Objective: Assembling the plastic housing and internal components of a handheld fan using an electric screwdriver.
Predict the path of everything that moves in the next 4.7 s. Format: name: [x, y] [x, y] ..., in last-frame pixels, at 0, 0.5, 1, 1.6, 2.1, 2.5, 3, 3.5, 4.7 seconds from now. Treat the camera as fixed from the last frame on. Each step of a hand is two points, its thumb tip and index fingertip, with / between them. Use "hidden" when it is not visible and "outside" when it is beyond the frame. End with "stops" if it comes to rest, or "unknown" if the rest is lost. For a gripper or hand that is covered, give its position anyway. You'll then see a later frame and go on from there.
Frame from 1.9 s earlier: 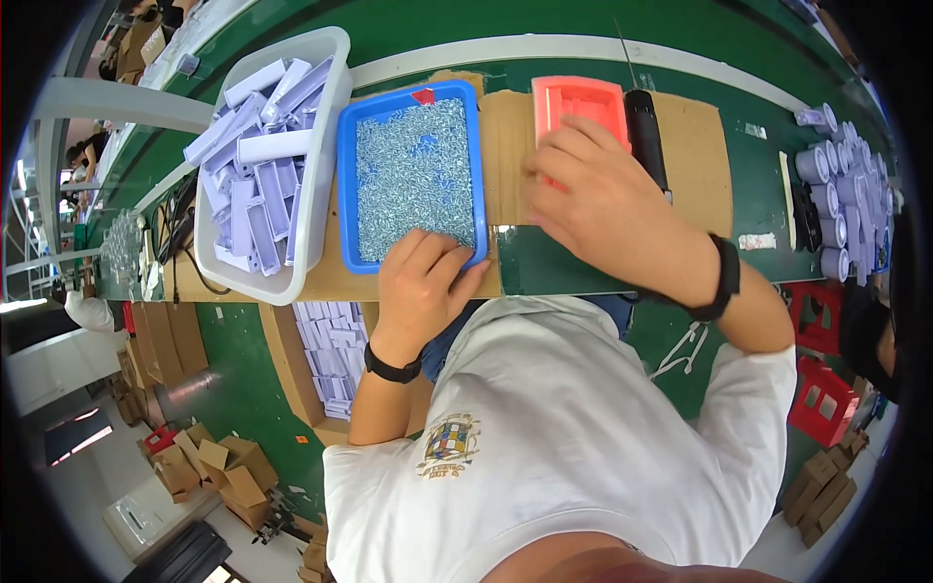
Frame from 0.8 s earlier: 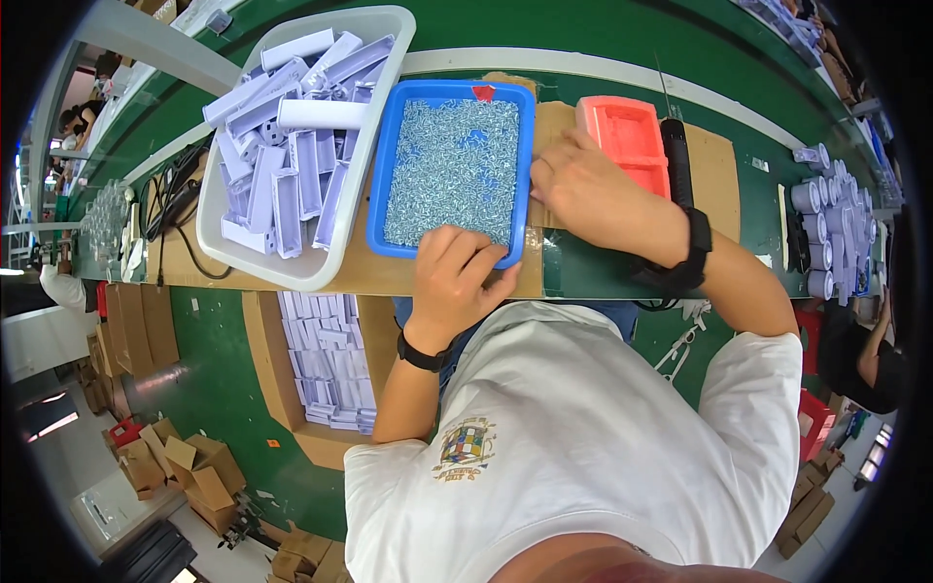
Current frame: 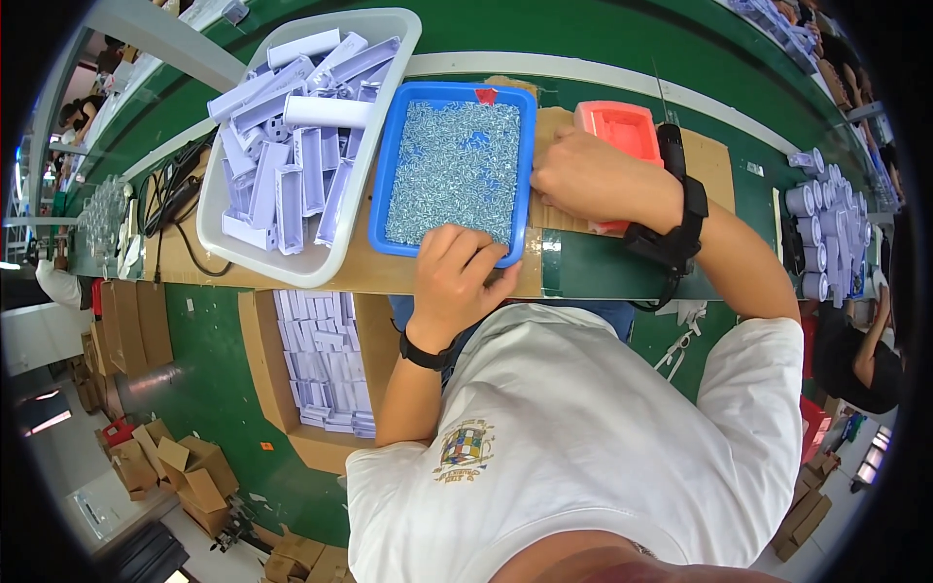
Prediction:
red plastic assembly jig: [621, 146] [621, 146] [621, 146] [621, 146] [621, 146] [621, 146] [623, 163] [578, 161] [578, 161]
round lavender fan head: [235, 10] [235, 10] [235, 10] [235, 10] [235, 10] [235, 10] [235, 10] outside hidden
left hand: [511, 261]/[503, 253] [469, 262]/[462, 238] outside [345, 7]/[323, 8] outside/[309, 3] outside/[323, 0] outside/[270, 6] outside outside
right hand: [549, 197]/[557, 189] [548, 179]/[548, 177] [549, 248]/[549, 245] [538, 233]/[543, 229] [556, 242]/[555, 231] [557, 273]/[549, 261] [631, 260]/[627, 217] [661, 252]/[682, 219] [753, 236]/[762, 211]

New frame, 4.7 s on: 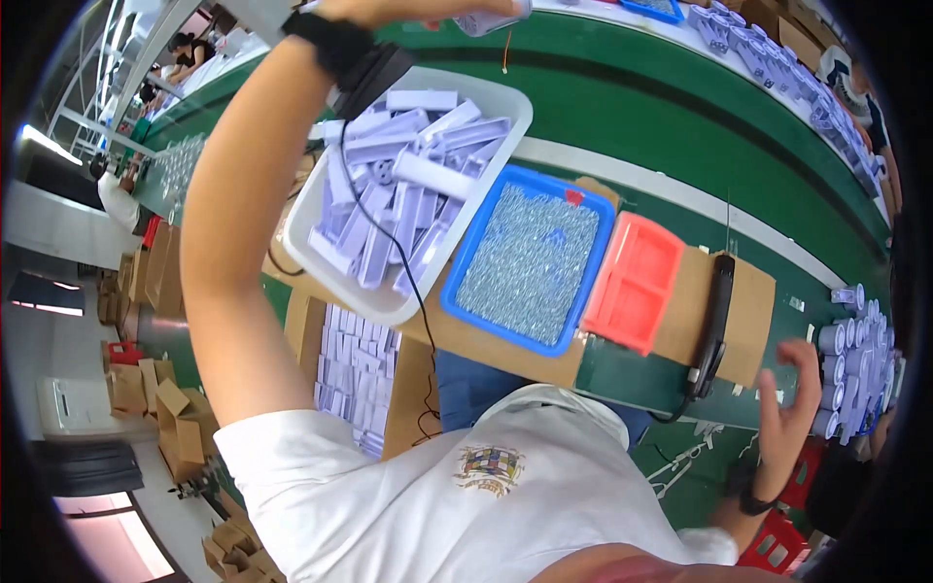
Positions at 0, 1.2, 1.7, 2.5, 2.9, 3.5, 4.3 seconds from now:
round lavender fan head: [488, 16] [323, 337] [489, 349] [600, 355] [599, 362] [578, 370] [637, 344]
lavender fan handle shell: hidden [512, 337] [599, 403] [666, 431] [667, 433] [645, 436] [699, 392]
left hand: [499, 5]/outside [338, 382]/[314, 268] [480, 387]/[473, 279] [574, 376]/[586, 314] [573, 381]/[597, 353] [575, 431]/[582, 353] [601, 377]/[602, 306]
right hand: [769, 376]/[785, 354] [574, 346]/[564, 327] [627, 409]/[624, 387] [611, 424]/[650, 397] [610, 426]/[651, 399] [597, 438]/[632, 389] [630, 379]/[666, 330]

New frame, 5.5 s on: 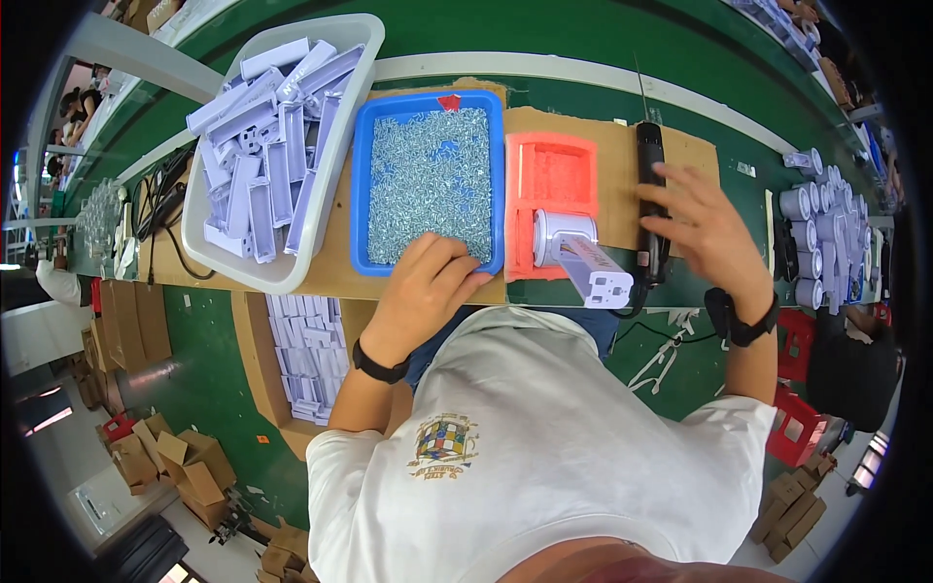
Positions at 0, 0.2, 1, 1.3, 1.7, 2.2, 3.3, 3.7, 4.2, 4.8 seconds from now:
black electric screwdriver: [652, 201] [656, 201] [859, 390] [843, 442] [819, 406] [803, 387] [735, 414] [725, 404] [758, 398] [757, 385]
left hand: [482, 279]/[475, 262] [448, 250]/[445, 243] [458, 236]/[460, 225] [470, 233]/[471, 225] [541, 259]/[546, 253] [558, 263]/[561, 254] [555, 275]/[569, 247] [555, 273]/[568, 237] stops

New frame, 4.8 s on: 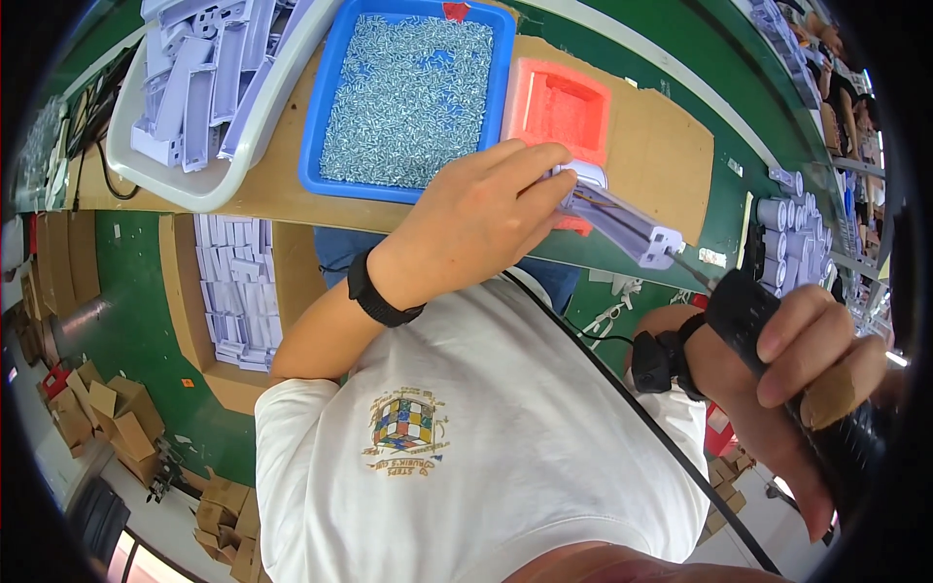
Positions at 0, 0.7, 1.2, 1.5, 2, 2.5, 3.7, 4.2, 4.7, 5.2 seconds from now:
lavender fan handle shell: [625, 227] [619, 232] [619, 232] [619, 232] [619, 232] [616, 236] [612, 230] [595, 228] stops
black electric screwdriver: [799, 379] [797, 396] [798, 386] [793, 384] [786, 390] [777, 406] [784, 421] [793, 451] [804, 449] [800, 438]
left hand: [550, 217]/[573, 182] [442, 164]/[436, 158] [536, 207]/[542, 194] [547, 222]/[554, 205] [554, 226]/[559, 209] [551, 241]/[567, 199] [553, 220]/[569, 179] [436, 170]/[432, 159] [448, 170]/[443, 163] [466, 167]/[469, 160]

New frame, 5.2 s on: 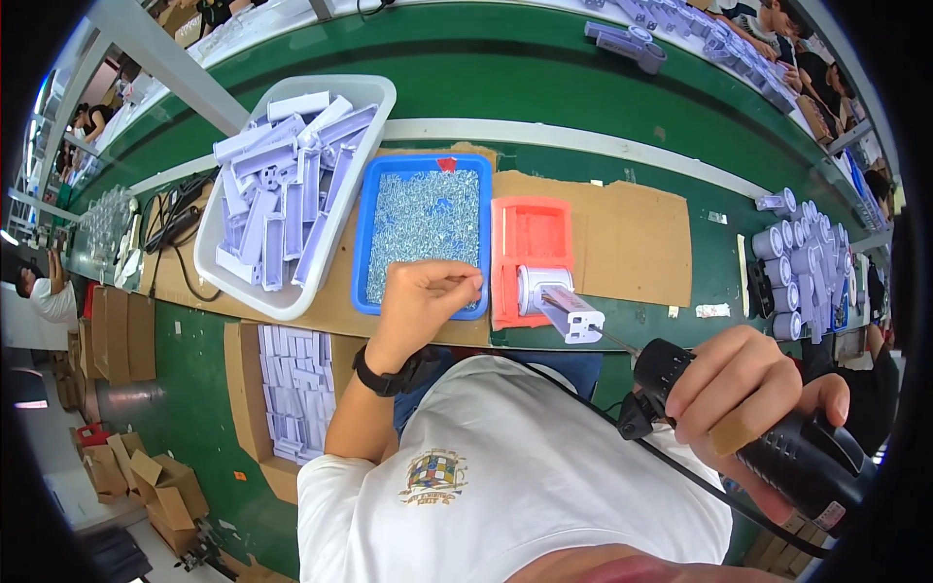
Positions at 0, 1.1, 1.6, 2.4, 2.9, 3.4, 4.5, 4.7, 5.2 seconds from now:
round lavender fan head: [544, 289] [544, 289] [549, 281] [556, 283] [552, 283] [554, 282] [512, 288] [507, 293] [492, 306]
lavender fan handle shell: [573, 315] [573, 315] [573, 311] [587, 308] [584, 304] [585, 308] [533, 317] [512, 324] [512, 305]
black electric screwdriver: [758, 426] [743, 398] [736, 423] [722, 415] [728, 403] [809, 413] [635, 242] stops
left hand: [472, 284]/[474, 278] [518, 302]/[524, 291] [525, 309]/[529, 280] [536, 315]/[535, 283] [536, 314]/[534, 281] [535, 315]/[538, 292] [503, 318]/[503, 274] [500, 316]/[494, 274] [496, 313]/[497, 273]
right hand: [741, 538]/[842, 399] [758, 519]/[833, 372] [728, 558]/[834, 401] [706, 563]/[800, 401] [714, 560]/[816, 354] [810, 495]/[866, 405] [551, 340]/[534, 288] [538, 327]/[525, 297] [536, 320]/[526, 281]

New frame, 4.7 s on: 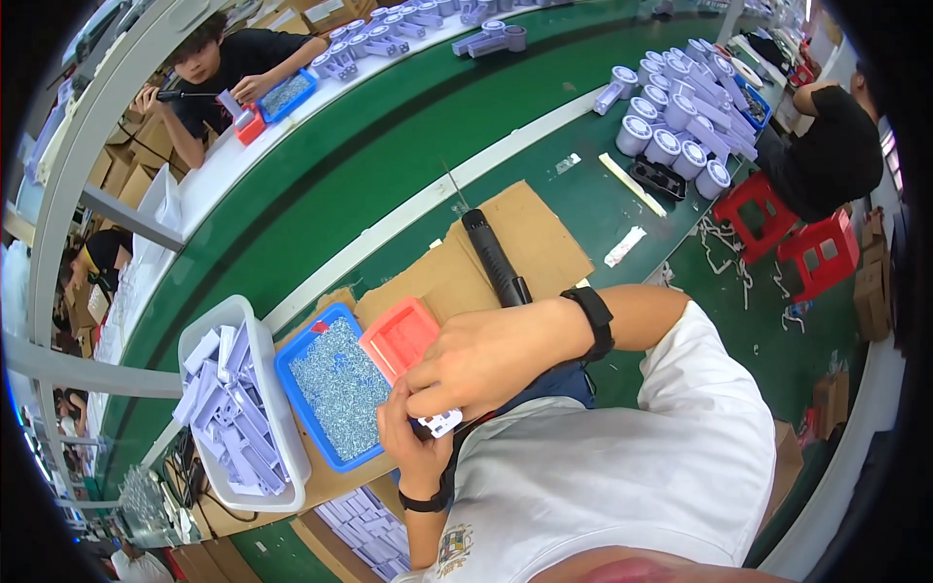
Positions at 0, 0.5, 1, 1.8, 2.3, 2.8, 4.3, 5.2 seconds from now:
round lavender fan head: [428, 393] [421, 414] [446, 375] stops
lavender fan handle shell: [440, 420] [431, 406] [466, 374] [464, 383] [439, 394] [432, 380] [439, 370] [439, 370]
left hand: [443, 408]/[410, 386] [439, 407]/[410, 384] [458, 396]/[429, 379] [455, 401]/[436, 394] [441, 412]/[422, 401] [434, 399]/[414, 386] [397, 456]/[349, 458] outside
right hand: [457, 410]/[425, 401] [453, 406]/[421, 386] [530, 379]/[480, 329] [607, 243]/[608, 250] [602, 247]/[608, 255] [598, 239]/[604, 248] [549, 323]/[551, 316] [614, 367]/[616, 365]

